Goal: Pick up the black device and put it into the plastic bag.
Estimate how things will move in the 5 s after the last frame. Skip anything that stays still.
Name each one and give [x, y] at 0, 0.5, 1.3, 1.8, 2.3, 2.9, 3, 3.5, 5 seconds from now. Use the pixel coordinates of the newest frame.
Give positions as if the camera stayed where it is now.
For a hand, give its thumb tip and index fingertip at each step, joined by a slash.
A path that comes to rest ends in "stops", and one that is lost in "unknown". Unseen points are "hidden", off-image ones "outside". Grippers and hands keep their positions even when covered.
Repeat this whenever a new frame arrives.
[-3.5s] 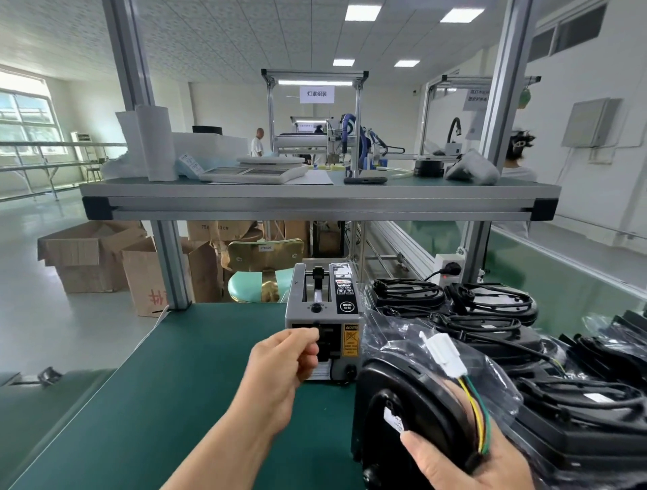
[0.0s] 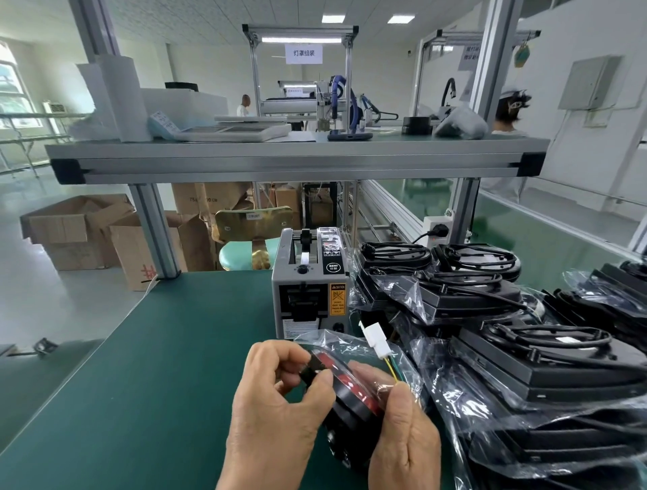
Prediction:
black lamp device with cable and clear plastic cover: hidden [347, 409] [345, 397] [354, 396] [354, 388] [350, 383] [349, 383] [349, 390] [358, 410]

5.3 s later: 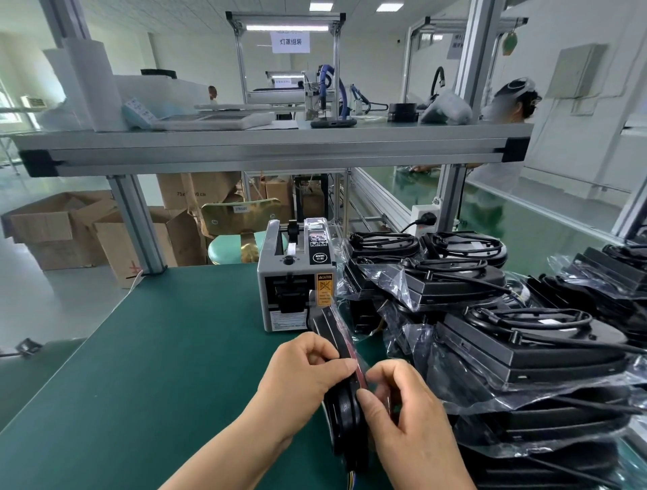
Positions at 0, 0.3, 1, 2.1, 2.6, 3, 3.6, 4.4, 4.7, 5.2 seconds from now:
black lamp device with cable and clear plastic cover: [344, 399] [345, 399] [340, 381] [338, 385] [338, 387] [338, 388] [340, 387] [334, 382] [336, 401] [325, 388]
left hand: [357, 359]/[339, 360] [364, 382]/[342, 357] [313, 324]/[313, 337] [319, 305]/[320, 316] [331, 308]/[321, 318] [329, 306]/[322, 318] [329, 302]/[324, 315] [334, 313]/[320, 296] [340, 370]/[332, 340] [352, 391]/[354, 342]
right hand: [355, 395]/[362, 387] [355, 394]/[364, 386] [328, 312]/[341, 312] [344, 302]/[343, 320] [343, 304]/[342, 317] [342, 304]/[341, 318] [343, 304]/[341, 320] [346, 302]/[333, 293] [347, 341]/[337, 309] [316, 330]/[322, 289]

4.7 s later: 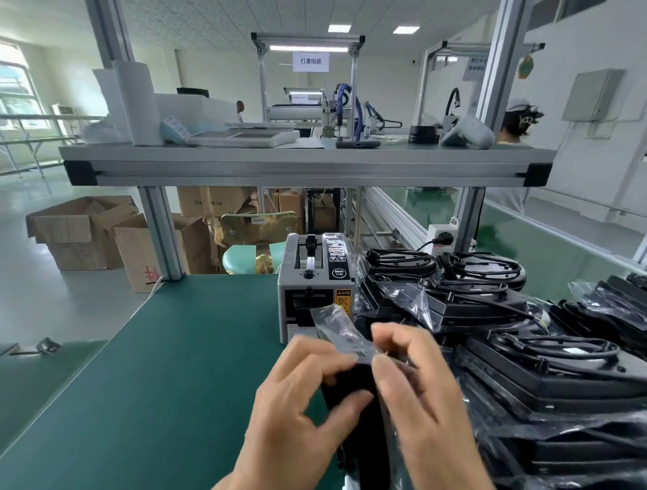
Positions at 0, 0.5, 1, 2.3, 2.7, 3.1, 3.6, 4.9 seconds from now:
black lamp device with cable and clear plastic cover: [364, 419] [354, 406] [344, 382] [358, 387] [359, 389] [355, 394] [354, 395] [361, 395]
left hand: [367, 388]/[359, 357] [380, 410]/[383, 361] [374, 436]/[378, 417] [308, 304]/[303, 308] [306, 302]/[301, 304] [374, 355]/[354, 355] [363, 353]/[355, 361] [375, 380]/[371, 336]
right hand: [377, 359]/[365, 327] [348, 347]/[349, 306] [360, 334]/[370, 358] [374, 359]/[376, 354] [373, 362]/[376, 359] [365, 364]/[371, 358] [366, 365]/[362, 351] [374, 366]/[364, 350]

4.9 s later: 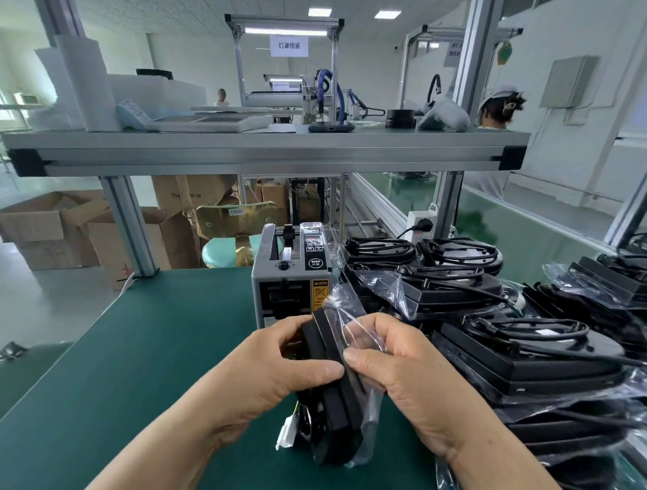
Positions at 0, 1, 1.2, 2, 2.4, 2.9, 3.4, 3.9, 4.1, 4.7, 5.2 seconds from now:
black lamp device with cable and clear plastic cover: [332, 389] [309, 410] [309, 414] [314, 401] [312, 404] [308, 414] [307, 410] [311, 412] [312, 412] [310, 416] [310, 418]
right hand: [345, 358]/[336, 342] [316, 377]/[336, 368] [284, 348]/[316, 338] [319, 325]/[325, 339] [319, 325]/[325, 338] [323, 327]/[330, 340] [325, 328]/[332, 340] [322, 328]/[328, 340] [324, 328]/[329, 340] [303, 345]/[320, 344] [304, 344]/[319, 345]

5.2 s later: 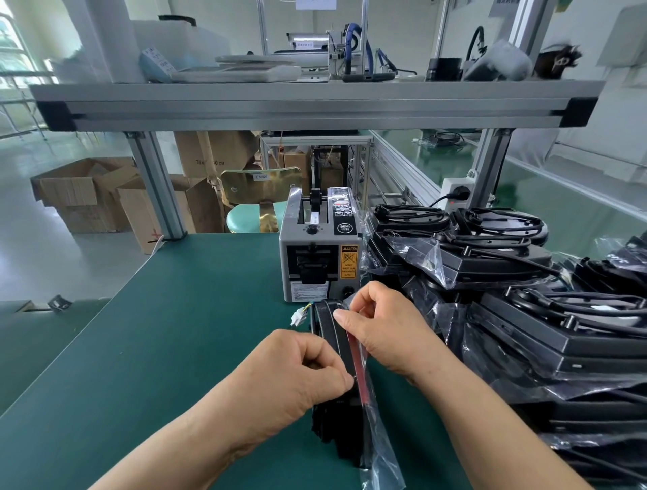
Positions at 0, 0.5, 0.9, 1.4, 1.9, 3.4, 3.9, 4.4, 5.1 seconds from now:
black lamp device with cable and clear plastic cover: [341, 380] [340, 381] [344, 379] [349, 370] [351, 367] [341, 362] [345, 363] [344, 367] [333, 461]
left hand: [353, 380]/[347, 386] [358, 388]/[345, 376] [374, 417]/[346, 371] [304, 266]/[308, 272] [309, 262]/[307, 264] [333, 309]/[327, 309] [346, 310]/[329, 302] [334, 303]/[331, 308] outside/[203, 258]
right hand: [333, 308]/[349, 310] [333, 308]/[349, 311] [334, 309]/[351, 307] [334, 304]/[346, 310] [343, 301]/[356, 306] [340, 306]/[345, 311] [342, 308]/[345, 312] [334, 298]/[344, 321] [361, 485]/[315, 336]

